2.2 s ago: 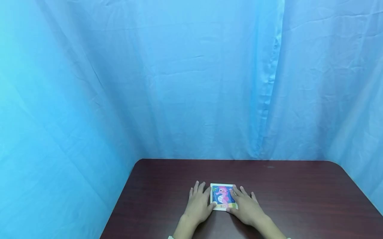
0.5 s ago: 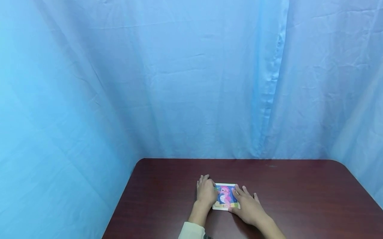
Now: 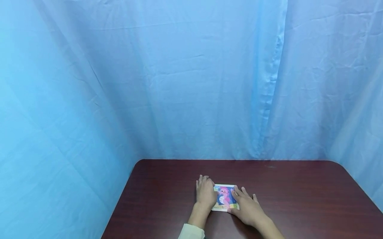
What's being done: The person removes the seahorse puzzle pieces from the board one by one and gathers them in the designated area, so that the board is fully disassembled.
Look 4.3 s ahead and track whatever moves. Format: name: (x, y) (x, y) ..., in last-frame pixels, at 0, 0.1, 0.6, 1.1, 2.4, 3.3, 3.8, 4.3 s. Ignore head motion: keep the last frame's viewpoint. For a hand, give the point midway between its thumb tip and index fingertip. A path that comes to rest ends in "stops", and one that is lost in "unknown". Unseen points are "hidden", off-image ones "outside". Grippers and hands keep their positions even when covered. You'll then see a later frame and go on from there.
blue and green corner puzzle piece: (218, 190) (218, 189) (218, 190) (218, 189) (212, 189) (196, 188) (190, 188) (188, 188)
left hand: (219, 189) (219, 188) (219, 188) (219, 188) (214, 182) (198, 182) (192, 181) (191, 183)

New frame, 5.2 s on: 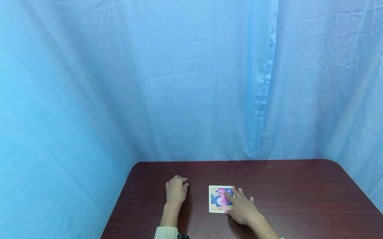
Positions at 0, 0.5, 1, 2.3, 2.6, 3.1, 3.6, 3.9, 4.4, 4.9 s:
blue and white edge puzzle piece: (215, 199) (215, 199) (215, 199) (215, 199) (216, 199) (215, 199) (215, 199) (215, 198) (213, 197) (207, 197)
left hand: (191, 180) (205, 184) (214, 192) (215, 196) (215, 196) (216, 194) (216, 194) (216, 195) (213, 194) (208, 191)

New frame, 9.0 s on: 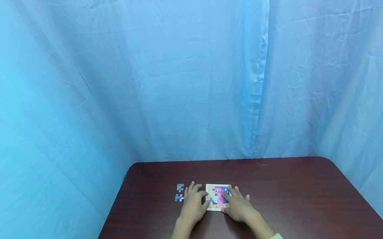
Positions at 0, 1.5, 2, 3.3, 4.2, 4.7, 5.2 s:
blue and sandy yellow corner puzzle piece: (212, 204) (212, 203) (212, 203) (210, 204) (196, 205) (186, 207) (177, 210)
left hand: (212, 197) (215, 200) (215, 200) (212, 198) (200, 198) (190, 200) (182, 202)

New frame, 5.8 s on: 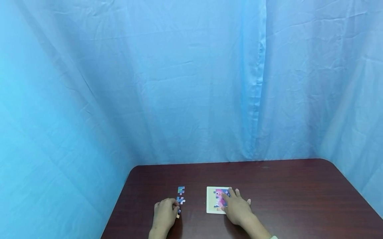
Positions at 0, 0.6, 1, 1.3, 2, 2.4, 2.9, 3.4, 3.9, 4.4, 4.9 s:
left hand: (182, 206) (183, 205) (185, 204) (190, 201) (203, 201) (210, 204) (216, 207) (219, 209) stops

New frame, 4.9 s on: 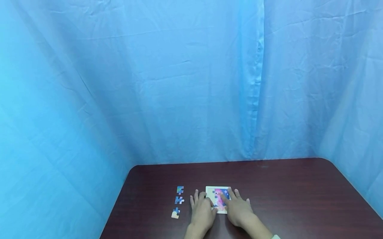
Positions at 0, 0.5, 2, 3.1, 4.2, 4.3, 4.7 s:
pink seahorse tail puzzle piece: (219, 208) (219, 208) (210, 208) (194, 214) (188, 216) (188, 216) hidden
left hand: (218, 207) (218, 205) (207, 206) (193, 210) (189, 208) (191, 207) (200, 207)

